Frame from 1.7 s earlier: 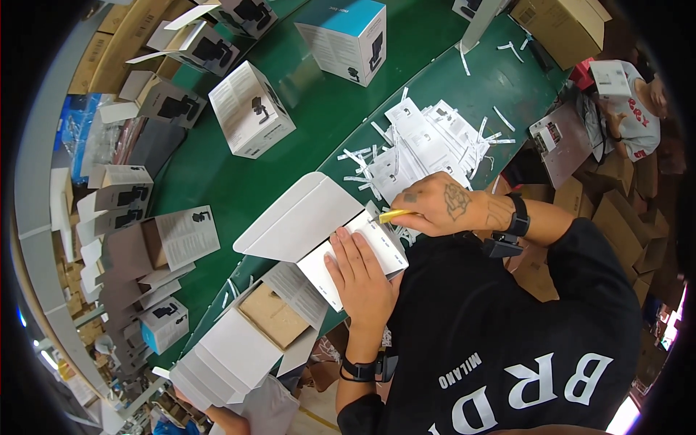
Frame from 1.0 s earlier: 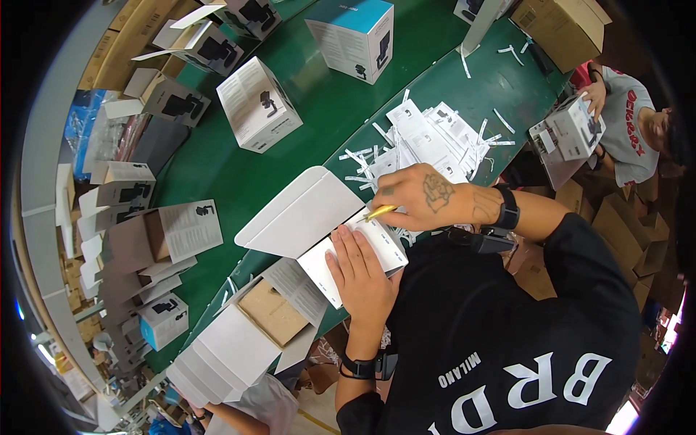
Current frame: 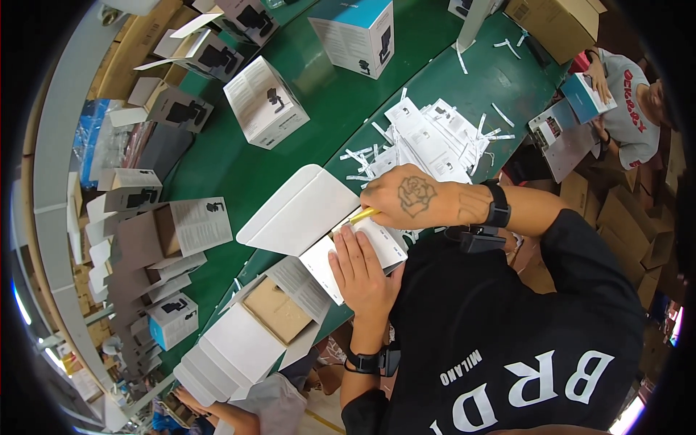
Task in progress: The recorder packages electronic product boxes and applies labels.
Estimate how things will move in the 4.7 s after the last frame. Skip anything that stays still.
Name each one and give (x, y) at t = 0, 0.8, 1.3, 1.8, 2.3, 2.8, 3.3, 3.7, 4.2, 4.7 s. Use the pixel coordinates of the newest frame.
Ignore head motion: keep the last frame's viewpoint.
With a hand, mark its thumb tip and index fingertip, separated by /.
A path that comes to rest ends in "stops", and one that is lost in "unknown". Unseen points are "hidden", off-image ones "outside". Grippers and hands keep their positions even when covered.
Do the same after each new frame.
yellow utility knife: (363, 215) (404, 201) (434, 155) (391, 204) (415, 172) (459, 125) (492, 125) (375, 316) (349, 330) (433, 239)
white product box with blue lid: (350, 253) (355, 245) (353, 244) (352, 248) (340, 262) (344, 266) (351, 262) (343, 262) (348, 264) (355, 261)
white instruction leaflet: hidden hidden hidden hidden (402, 175) (427, 137) (459, 159) (353, 285) (325, 301) hidden
left hand: (399, 258)/(359, 232) (401, 253)/(360, 230) (395, 261)/(352, 237) (371, 278)/(317, 269) (322, 298)/(295, 292) (325, 314)/(301, 306) (338, 321)/(307, 302) (342, 315)/(307, 291) (338, 315)/(301, 295) (351, 307)/(326, 292)
right hand: (377, 213)/(379, 206) (400, 215)/(399, 199) (417, 166)/(416, 162) (396, 210)/(391, 195) (417, 185)/(415, 158) (436, 142)/(442, 141) (464, 147)/(471, 151) (364, 299)/(369, 289) (349, 319)/(354, 311) (408, 250)/(401, 250)

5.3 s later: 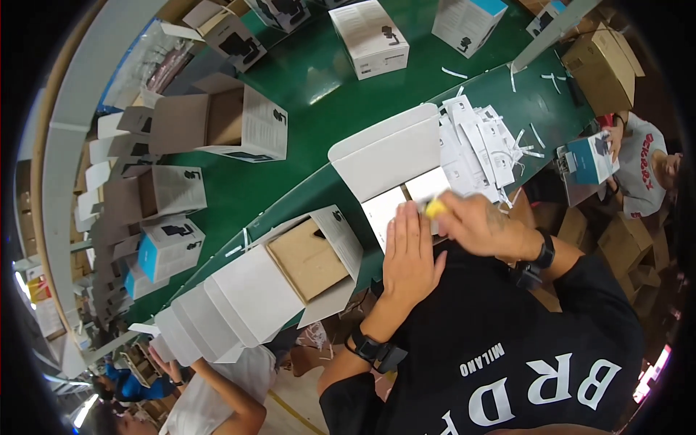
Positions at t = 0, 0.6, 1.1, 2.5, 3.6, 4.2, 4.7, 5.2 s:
yellow utility knife: (434, 208) (391, 201) (389, 202) (383, 204) (495, 214) (491, 232) (486, 229) (488, 241)
white product box with blue lid: (408, 209) (405, 210) (404, 208) (419, 196) (426, 209) (428, 221) (425, 222) (423, 225)
left hand: (436, 247)/(425, 215) (421, 248)/(420, 222) (422, 248)/(421, 223) (433, 240)/(429, 215) (449, 228)/(440, 209) (448, 239)/(437, 215) (446, 235)/(435, 211) (436, 236)/(436, 217)
right hand: (441, 215)/(434, 208) (393, 209)/(390, 196) (391, 211)/(389, 199) (397, 207)/(390, 196) (489, 221)/(489, 222) (490, 242)/(485, 234) (485, 238)/(478, 229) (486, 244)/(481, 230)

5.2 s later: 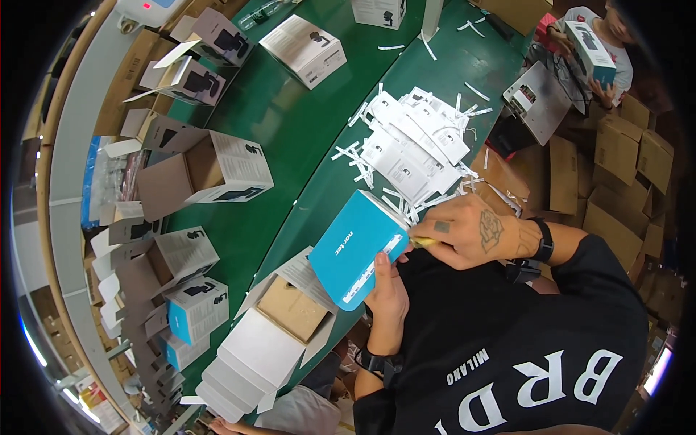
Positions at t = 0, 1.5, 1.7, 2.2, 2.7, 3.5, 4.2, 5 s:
yellow utility knife: (424, 240) (440, 104) (441, 124) (406, 135) stops
white product box with blue lid: (360, 248) (352, 223) (348, 223) (357, 200) (352, 204) (343, 207) (345, 210) (324, 239)
left hand: (375, 254)/(372, 234) (391, 220)/(384, 206) (369, 256)/(317, 258) (370, 252)/(341, 236) (363, 255)/(344, 241) (388, 236)/(356, 208) (375, 230)/(344, 205) (365, 253)/(324, 240)
right hand: (429, 242)/(414, 232) (432, 113)/(430, 115) (435, 133)/(432, 129) (401, 212)/(367, 191) (400, 213)/(368, 201) (398, 221)/(361, 210) (395, 205)/(361, 205) (363, 238)/(322, 237)

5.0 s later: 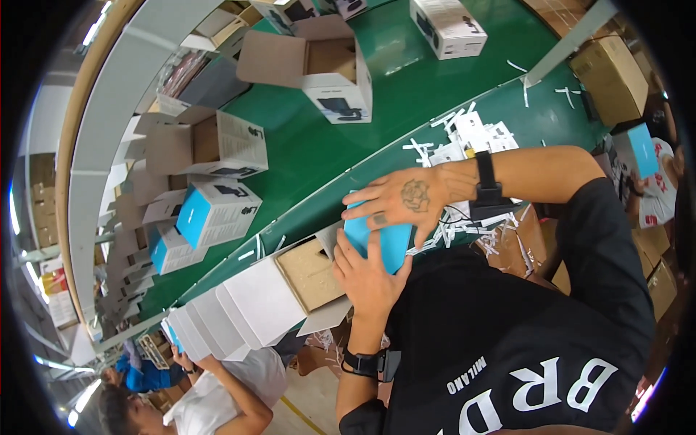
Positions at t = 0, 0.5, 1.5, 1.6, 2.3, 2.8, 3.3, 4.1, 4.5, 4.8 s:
white product box with blue lid: (378, 231) (354, 233) (331, 256) stops
white product box with blue lid: (336, 80) (337, 79) (399, 209) (401, 211) (433, 239) (426, 233) (415, 230) (423, 235) stops
white instruction leaflet: hidden hidden hidden hidden (555, 136) (443, 296) (454, 265) (416, 271) (378, 274) hidden
left hand: (403, 257)/(373, 230) (386, 250)/(340, 234) (398, 272)/(354, 241) (396, 275)/(353, 243) (388, 289)/(392, 284) (384, 295)/(396, 298) (384, 296)/(393, 299) (388, 301)/(392, 294) (391, 298)/(394, 298) (389, 297)/(391, 300)
right hand: (410, 244)/(371, 225) (355, 102)/(347, 75) (483, 195)/(487, 184) (490, 185)/(498, 173) (576, 146)/(572, 154) (460, 313)/(467, 309) (461, 283)/(466, 285) (427, 298)/(439, 286) (406, 299)/(395, 272) (418, 306)/(396, 275)

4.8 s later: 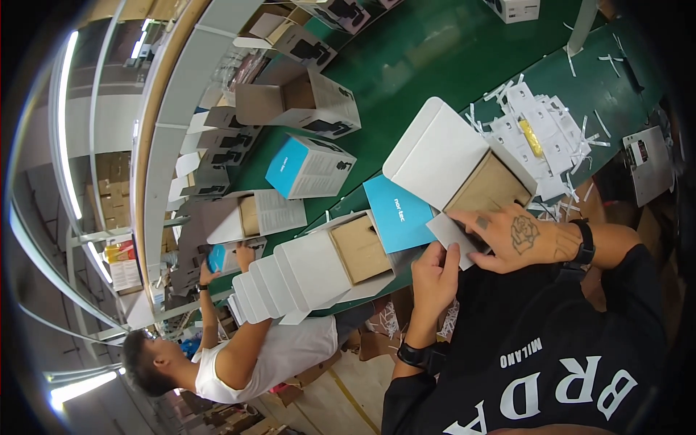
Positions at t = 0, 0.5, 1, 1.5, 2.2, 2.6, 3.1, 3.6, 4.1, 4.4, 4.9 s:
yellow utility knife: (531, 138) (531, 138) (531, 138) (533, 128) (522, 148) (519, 152) (512, 149) (493, 154) (498, 146) (490, 157) (507, 146)
white product box with blue lid: (486, 198) (481, 198) (479, 184) (493, 180) (486, 182) (484, 185) (481, 184) (479, 187) stops
left hand: (454, 243)/(456, 249) (432, 230)/(431, 230) (503, 223)/(467, 187) (517, 209)/(494, 168) (516, 206)/(497, 164) (516, 206)/(495, 166) (516, 204)/(488, 174) stops
right hand: (480, 250)/(459, 218) (524, 178)/(511, 147) (486, 182)/(489, 126) (535, 136)/(536, 127) (521, 154)/(521, 150) (516, 159)/(515, 154) (513, 156)/(510, 148) (505, 161)/(502, 151) (508, 156)/(506, 145) (509, 161)/(507, 147) (513, 158)/(513, 148)

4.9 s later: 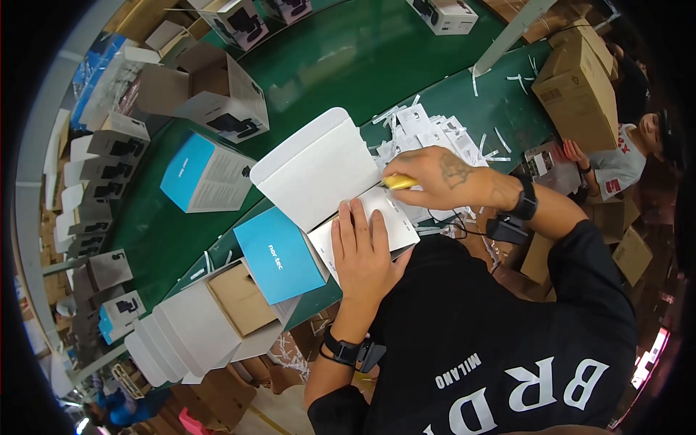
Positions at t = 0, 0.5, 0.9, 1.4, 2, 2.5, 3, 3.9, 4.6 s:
yellow utility knife: (398, 182) (449, 156) (344, 236) (330, 233) (319, 242) (321, 249) (326, 237) (449, 118) (476, 204)
white product box with blue lid: (363, 233) (361, 233) (357, 237) (354, 237) (351, 238) (354, 239) (358, 238) (371, 226) (377, 229)
left hand: (406, 245)/(376, 215) (408, 248)/(378, 220) (405, 254)/(393, 233) (402, 256)/(400, 247) (398, 255)/(400, 247) (397, 263)/(403, 245) (401, 261)/(405, 243) (398, 254)/(398, 240) (401, 250)/(389, 224)
right hand: (404, 194)/(405, 183) (449, 170)/(446, 156) (355, 236)/(351, 223) (334, 239)/(333, 225) (326, 252)/(324, 236) (334, 250)/(317, 238) (337, 247)/(324, 236) (414, 133)/(418, 125) (445, 221)/(435, 223)

